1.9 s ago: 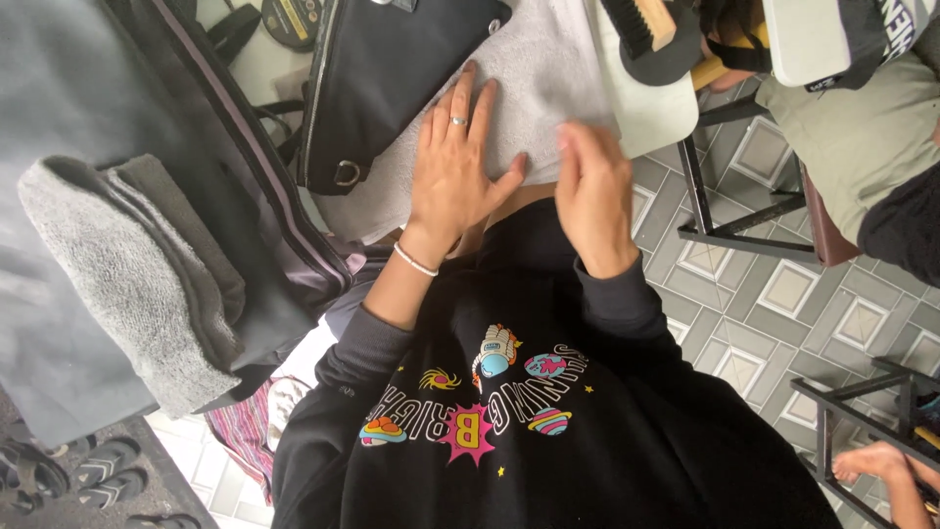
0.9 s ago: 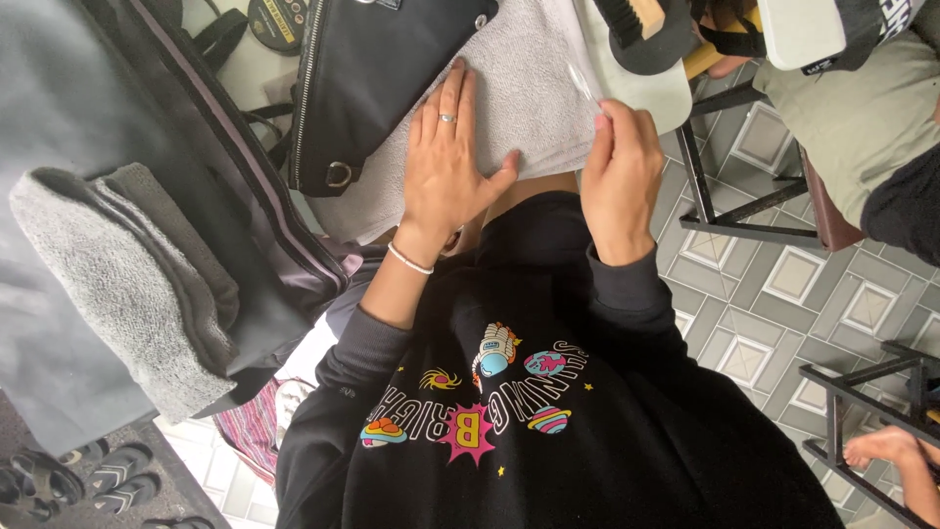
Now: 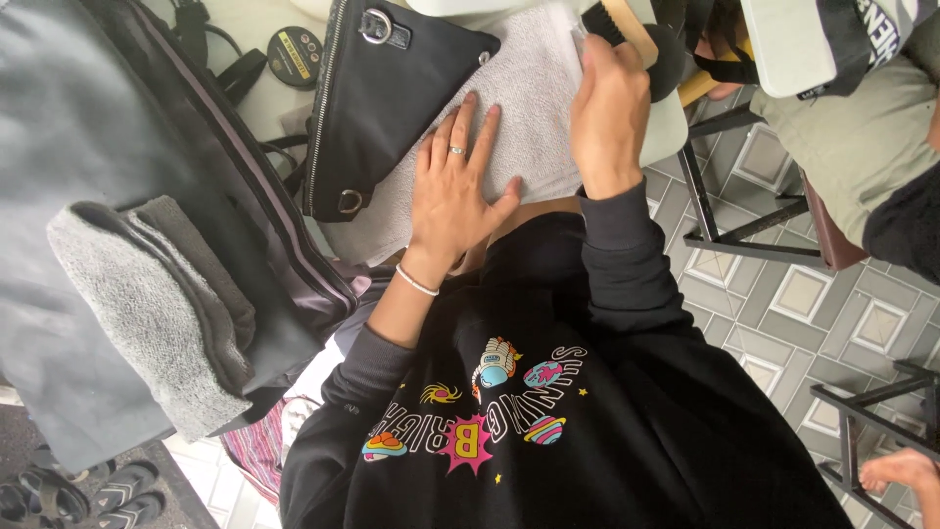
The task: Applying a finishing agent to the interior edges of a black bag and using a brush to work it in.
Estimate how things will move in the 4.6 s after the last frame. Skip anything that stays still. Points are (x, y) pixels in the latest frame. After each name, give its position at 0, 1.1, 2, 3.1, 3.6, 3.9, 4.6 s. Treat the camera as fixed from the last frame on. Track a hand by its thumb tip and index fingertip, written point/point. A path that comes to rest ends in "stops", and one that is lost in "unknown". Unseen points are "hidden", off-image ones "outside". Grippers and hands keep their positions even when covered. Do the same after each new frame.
clear toothbrush: (580, 41) (593, 8) (540, 76) (562, 33) (559, 28) (560, 33) (541, 78)
left hand: (518, 180)/(493, 105) (521, 181)/(495, 104) (524, 180)/(498, 103) (523, 179)/(497, 102) (524, 182)/(498, 104) (523, 181)/(496, 104) (498, 152)/(490, 106)
right hand: (590, 61)/(584, 45) (600, 47)/(599, 26) (558, 91)/(549, 86) (571, 51)/(563, 47) (566, 47)/(562, 56) (569, 54)/(562, 54) (556, 94)/(550, 93)

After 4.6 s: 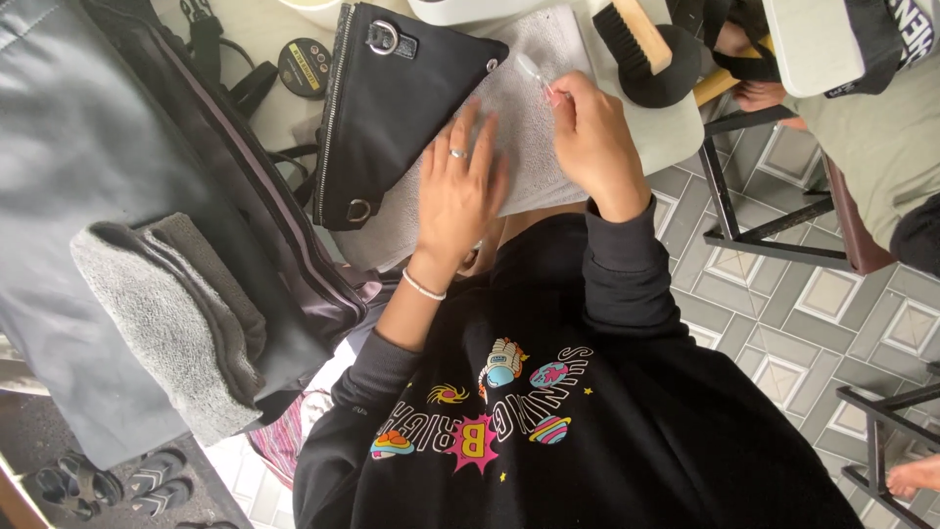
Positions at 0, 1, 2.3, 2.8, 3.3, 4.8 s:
clear toothbrush: (542, 84) (535, 60) (532, 61) (480, 128) (517, 89) (561, 67)
black zippered pouch: (389, 103) (372, 97) stops
light gray cloth: (505, 132) (505, 132) (505, 132) (505, 132) (505, 132) (466, 157)
left hand: (500, 158)/(490, 113) (401, 102)/(399, 86) (406, 106)/(407, 93) (404, 106)/(405, 92) (405, 107)/(408, 94) (418, 115)/(410, 101)
right hand: (558, 100)/(552, 99) (551, 70)/(545, 68) (550, 80)/(543, 77) (495, 136)/(487, 130) (533, 99)/(527, 93) (564, 108)/(565, 75)

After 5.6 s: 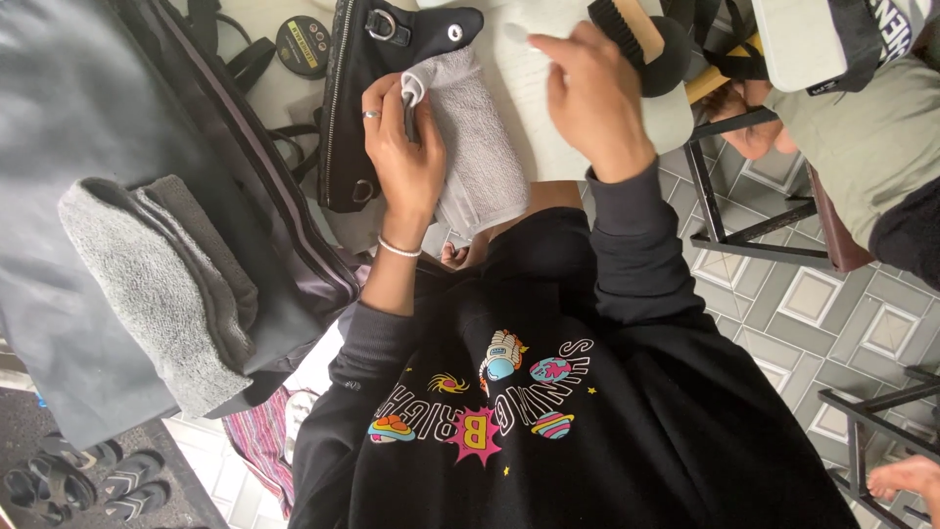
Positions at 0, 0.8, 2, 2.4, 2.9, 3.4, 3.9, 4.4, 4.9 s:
clear toothbrush: (529, 41) (546, 46) (570, 164) (613, 91) (609, 75) (604, 58) (514, 43) (572, 10) (589, 14)
wooden brush with black bristles: (630, 26) (630, 26) (630, 26) (630, 26) (623, 36) (581, 113) stops
round black sponge pad: (658, 59) (658, 59) (658, 59) (658, 59) (645, 72) (615, 143) stops
right hand: (561, 66)/(535, 36) (555, 74)/(546, 44) (598, 169)/(579, 157) (632, 108)/(617, 96) (635, 27)/(638, 15) (618, 74)/(606, 71) (531, 40)/(527, 40) (586, 11)/(586, 16) (650, 7)/(661, 17)

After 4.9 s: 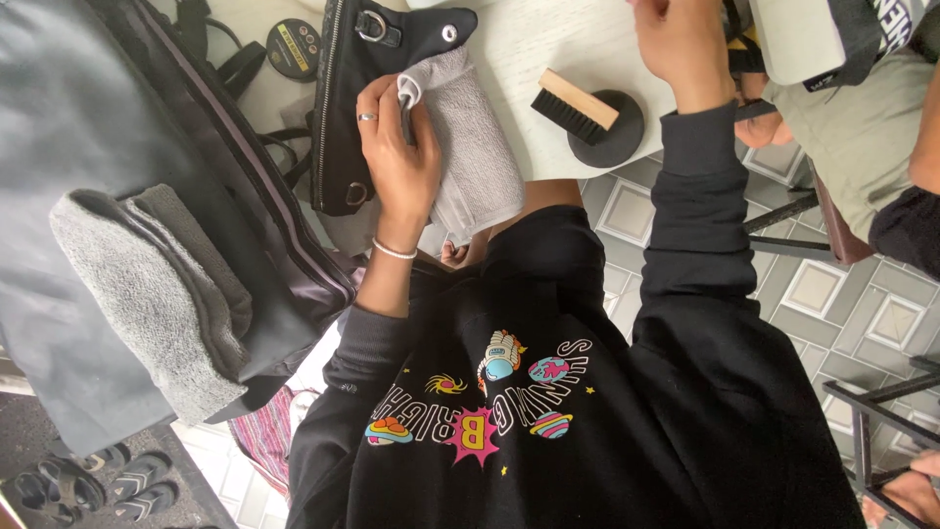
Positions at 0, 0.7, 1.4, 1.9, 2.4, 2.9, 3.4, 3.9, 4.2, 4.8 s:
clear toothbrush: (579, 5) (605, 9) (676, 30) (662, 27) (605, 63) (622, 82) (709, 77) (691, 112) (693, 106) (718, 63)
black zippered pouch: (369, 76) (368, 80) (367, 78) (364, 80) (367, 79) (369, 94) (379, 100) stops
light gray cloth: (467, 141) (467, 143) (467, 142) (466, 145) (467, 142) (480, 143) (481, 127) (480, 121) (484, 121) (478, 133)
wooden brush with black bristles: (574, 106) (574, 106) (574, 106) (574, 106) (570, 105) (581, 96) (651, 55) (631, 107) (634, 103) (662, 52)
left hand: (416, 105)/(410, 82) (418, 111)/(410, 84) (416, 109)/(410, 80) (416, 112)/(410, 86) (417, 110)/(412, 84) (491, 61)/(487, 51) (550, 146)/(544, 110) (587, 185)/(571, 133) (588, 189)/(572, 137) (548, 169)/(546, 133)
right hand: outside/(653, 4) (630, 20)/(620, 12) (691, 48)/(686, 51) (674, 51)/(663, 44) (579, 107)/(600, 69) (579, 127)/(604, 99) (666, 77)/(664, 78) (660, 107)/(653, 118) (663, 104)/(656, 121) (692, 68)/(681, 66)

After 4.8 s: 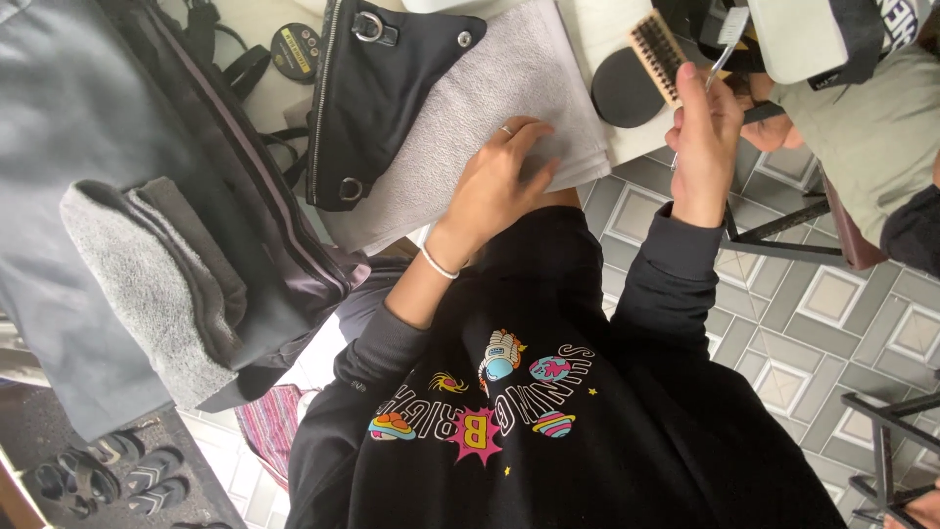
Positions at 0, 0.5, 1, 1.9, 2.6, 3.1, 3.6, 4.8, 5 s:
clear toothbrush: (717, 68) (711, 80) (659, 92) (676, 97) (729, 102) (737, 119) (744, 77) (643, 78) (611, 71)
black zippered pouch: (374, 91) (374, 91) (374, 91) (374, 91) (374, 91) (374, 91) (374, 91) (406, 86) (413, 84)
wooden brush with black bristles: (661, 56) (657, 69) (608, 91) (619, 98) (682, 82) (695, 98) (682, 77) (593, 78) (556, 73)
round black tin of leather balm: (298, 53) (298, 53) (280, 54) (292, 52) (545, 84) (625, 41) (630, 5) stops
left hand: (548, 168)/(547, 133) (540, 181)/(542, 148) (285, 86)/(252, 40) (305, 75)/(273, 44) (564, 132)/(546, 47) (599, 75)/(632, 6) (614, 101)/(626, 3) (453, 141)/(422, 88) (442, 142)/(347, 87)
right hand: (691, 72)/(681, 71) (706, 57)/(699, 92) (655, 82)/(645, 103) (662, 80)/(648, 108) (724, 79)/(700, 115) (737, 109)/(710, 125) (726, 81)/(698, 103) (599, 113)/(619, 80) (573, 116)/(592, 73)

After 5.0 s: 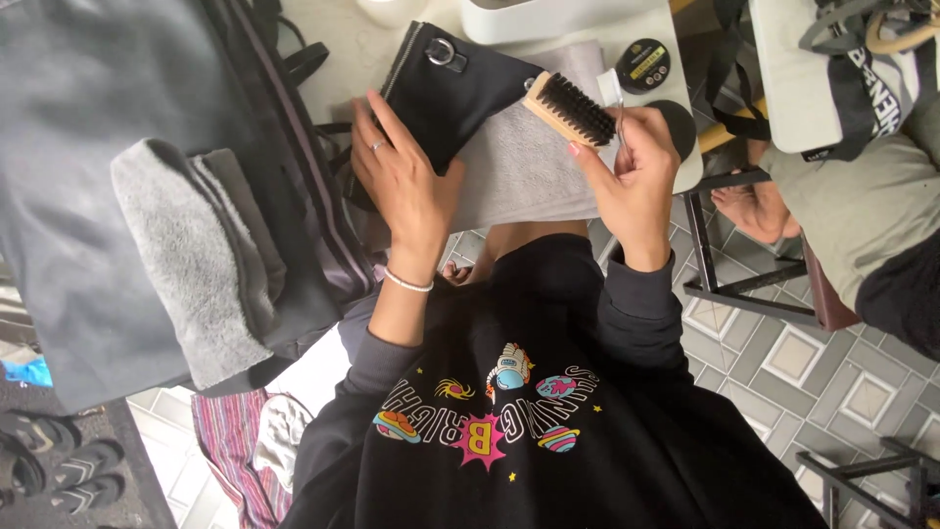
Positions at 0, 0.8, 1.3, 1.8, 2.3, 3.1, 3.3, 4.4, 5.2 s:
clear toothbrush: (617, 115) (673, 127) (566, 152) (563, 137) (560, 135) (552, 136) (553, 128) (552, 134) (547, 134)
black zippered pouch: (433, 103) (480, 175) (466, 179) stops
wooden brush with black bristles: (568, 110) (611, 126) (524, 138) (526, 129) (523, 128) (513, 125) (515, 121) (512, 130) (506, 129)
left hand: (453, 159)/(375, 96) (513, 254)/(501, 213) (423, 82)/(378, 69) (423, 125)/(415, 110) (433, 297)/(430, 291) (477, 290)/(462, 286) (496, 254)/(491, 259) (431, 88)/(354, 63) (440, 265)/(371, 245)
right hand: (579, 150)/(600, 114) (605, 169)/(627, 129) (536, 176)/(535, 163) (538, 164)/(544, 168) (529, 154)/(538, 165) (515, 150)/(526, 157) (518, 149)/(527, 159) (520, 163)/(521, 154) (512, 155)/(524, 166)

